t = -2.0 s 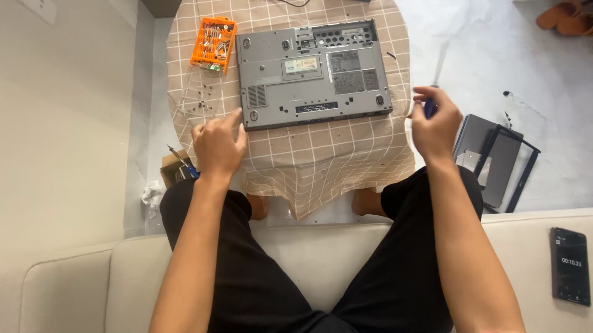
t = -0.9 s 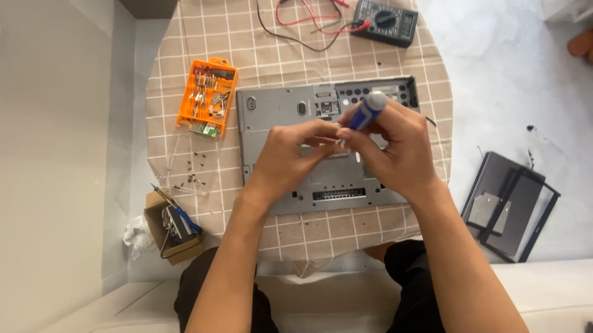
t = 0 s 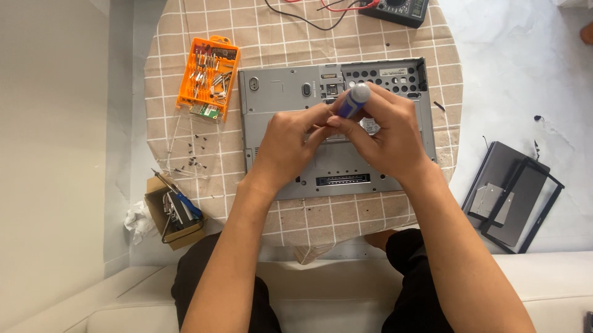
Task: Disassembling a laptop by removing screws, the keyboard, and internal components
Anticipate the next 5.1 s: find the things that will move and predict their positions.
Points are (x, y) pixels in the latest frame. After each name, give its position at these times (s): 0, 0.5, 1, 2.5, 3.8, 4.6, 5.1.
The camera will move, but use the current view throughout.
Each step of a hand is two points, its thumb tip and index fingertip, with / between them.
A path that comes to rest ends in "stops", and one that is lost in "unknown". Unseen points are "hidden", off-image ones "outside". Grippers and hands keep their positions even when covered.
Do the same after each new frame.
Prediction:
blue and gray screwdriver: (349, 105) (346, 109) (350, 118) (343, 120) (344, 117) (341, 112) (338, 119)
left hand: (336, 125)/(334, 123) (334, 128)/(330, 128) (334, 133)/(330, 132) (352, 137)/(344, 94) (354, 138)/(352, 111) (349, 130)/(349, 97) (340, 129)/(344, 115)
right hand: (328, 116)/(332, 109) (327, 121)/(338, 97) (334, 117)/(361, 105) (364, 109)/(357, 110) (356, 106)/(355, 92) (359, 95)/(339, 95) (345, 110)/(329, 104)

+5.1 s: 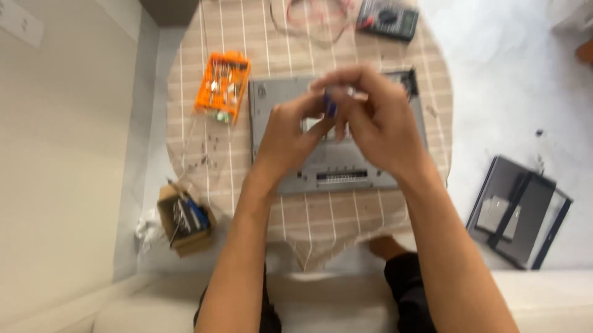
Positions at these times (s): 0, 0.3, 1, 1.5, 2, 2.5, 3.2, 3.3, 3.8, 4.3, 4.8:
blue and gray screwdriver: (331, 105) (331, 102) (334, 109) (324, 114) (335, 111) (329, 111) (331, 108) (330, 106) (304, 82) (290, 73) (305, 83)
small gray memory cover with label: (320, 128) (320, 128) (320, 128) (320, 128) (320, 128) (320, 128) (320, 128) (320, 128) (320, 128) (323, 124) (318, 113)
left hand: (335, 118)/(338, 106) (344, 119)/(324, 102) (342, 125)/(334, 115) (345, 126)/(328, 112) (354, 133)/(340, 122) (339, 125)/(345, 108) (348, 132)/(332, 112) (338, 124)/(336, 117) (328, 97)/(321, 97) (295, 83)/(300, 90) (318, 123)/(307, 105)
right hand: (334, 91)/(322, 87) (319, 95)/(327, 77) (340, 108)/(317, 89) (317, 120)/(324, 107) (324, 106)/(322, 91) (337, 113)/(316, 80) (325, 102)/(323, 84) (331, 102)/(321, 77) (351, 114)/(349, 103) (332, 138)/(330, 131) (336, 107)/(330, 108)

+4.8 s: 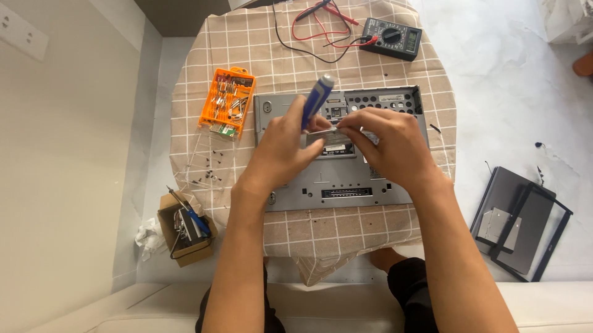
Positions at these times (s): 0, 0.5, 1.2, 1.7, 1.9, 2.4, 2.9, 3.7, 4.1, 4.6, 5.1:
gray Dell laptop: (341, 149) (341, 149) (341, 149) (341, 149) (342, 147) (342, 147) (348, 137) (377, 179) (377, 170) (348, 138) (343, 142)
blue and gray screwdriver: (313, 105) (99, 113) (141, 89) (238, 103) (239, 122) (244, 121) (228, 121) (217, 140) (205, 141) (213, 134) (229, 139)
small gray memory cover with label: (325, 132) (153, 108) (188, 116) stops
left hand: (326, 143)/(316, 126) (153, 115)/(123, 122) (154, 85)/(159, 90) (253, 109)/(248, 120) (255, 128)/(246, 138) (264, 140)/(252, 136) (257, 130)/(245, 140) (215, 123)/(215, 129) (242, 166)/(219, 131) (263, 156)/(226, 114) (268, 158)/(239, 142)
right hand: (343, 128)/(338, 128) (344, 127)/(338, 122) (380, 107)/(376, 101) (406, 130)/(414, 118) (410, 127)/(424, 120) (404, 124)/(416, 143) (436, 111)/(442, 101) (552, 199)/(530, 175) (557, 243)/(513, 218) (440, 160)/(424, 152) (425, 171)/(410, 151)

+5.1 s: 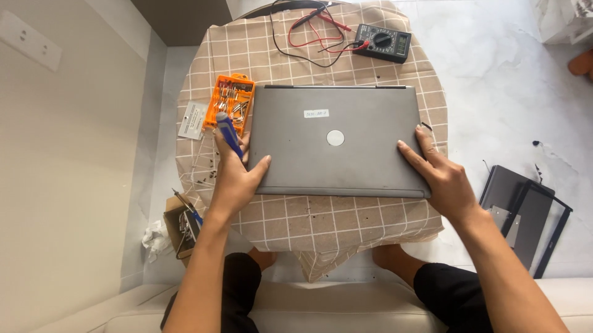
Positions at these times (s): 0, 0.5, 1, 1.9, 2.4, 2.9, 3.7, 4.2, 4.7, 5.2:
gray Dell laptop: (337, 140) (336, 144) (334, 146) (333, 123) (339, 109) (340, 112) (336, 108) stops
blue and gray screwdriver: (231, 138) (233, 137) (237, 175) (236, 165) (247, 163) (244, 166) (236, 158) (218, 149) (137, 125) (180, 87)
long gray hinge cover strip: hidden hidden hidden (334, 91) (334, 91) (334, 91) (334, 85) (296, 33) (166, 118) (199, 104)
left hand: (267, 155)/(240, 141) (267, 158)/(242, 145) (277, 210)/(241, 181) (271, 190)/(240, 176) (276, 187)/(248, 173) (271, 188)/(248, 174) (274, 187)/(243, 169) (248, 156)/(231, 157) (168, 117)/(155, 125) (205, 110)/(181, 98)
right hand: (416, 166)/(400, 147) (430, 168)/(396, 150) (330, 204)/(326, 164) unknown

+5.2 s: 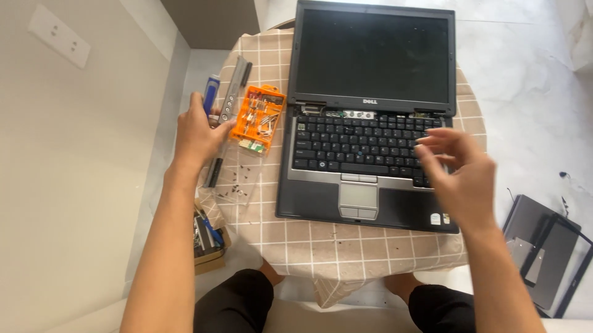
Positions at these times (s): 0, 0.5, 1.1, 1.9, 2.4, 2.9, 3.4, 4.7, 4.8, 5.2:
gray Dell laptop: (368, 130) (368, 130) (368, 130) (373, 131) (375, 133) (376, 133) (381, 158) (375, 161) stops
blue and gray screwdriver: (209, 98) (212, 96) (191, 123) (214, 125) (279, 152) (277, 157) (279, 195) (322, 137) (323, 136) (331, 136)
black laptop keyboard: (367, 147) (367, 147) (367, 147) (367, 147) (367, 147) (367, 147) (367, 147) (367, 147) (367, 147) (367, 185)
left hand: (233, 122)/(209, 109) (232, 123)/(213, 108) (224, 148)/(198, 136) (225, 144)/(212, 138) (293, 170)/(283, 162) (297, 165)/(288, 173) (303, 196)/(290, 207) (326, 154)/(316, 146) (327, 152)/(318, 148) (336, 149)/(321, 145)
right hand: (416, 152)/(427, 134) (436, 153)/(443, 137) (434, 155)/(438, 138) (439, 157)/(451, 138) (446, 153)/(460, 134) (450, 153)/(460, 125) (455, 177)/(460, 158) (389, 160)/(393, 151) (387, 159)/(393, 150) (385, 153)/(394, 153)

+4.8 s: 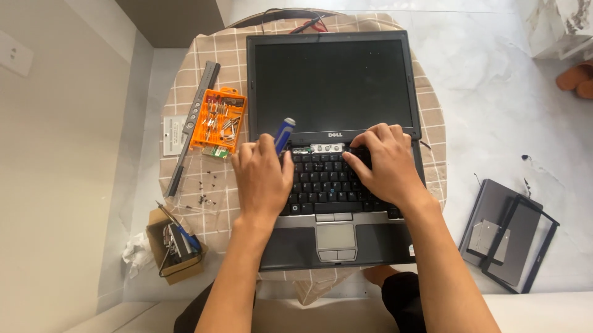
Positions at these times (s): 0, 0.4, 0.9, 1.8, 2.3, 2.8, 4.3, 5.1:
blue and gray screwdriver: (283, 139) (290, 138) (293, 133) (283, 137) (272, 125) (233, 126) (224, 225) (226, 230)
black laptop keyboard: (331, 182) (331, 184) (331, 182) (335, 183) (343, 164) (342, 151) (342, 240) (336, 240)
left hand: (287, 154)/(278, 151) (296, 151)/(281, 148) (311, 163)/(287, 147) (311, 163)/(284, 149) (310, 148)/(278, 143) (276, 137)/(245, 137) (261, 221)/(255, 229) (262, 221)/(249, 234)
right hand: (349, 157)/(354, 148) (347, 151)/(356, 151) (348, 144)/(349, 139) (373, 133)/(359, 127) (406, 129)/(405, 125) (418, 113)/(413, 119) (297, 199)/(299, 193) (301, 196)/(299, 196)

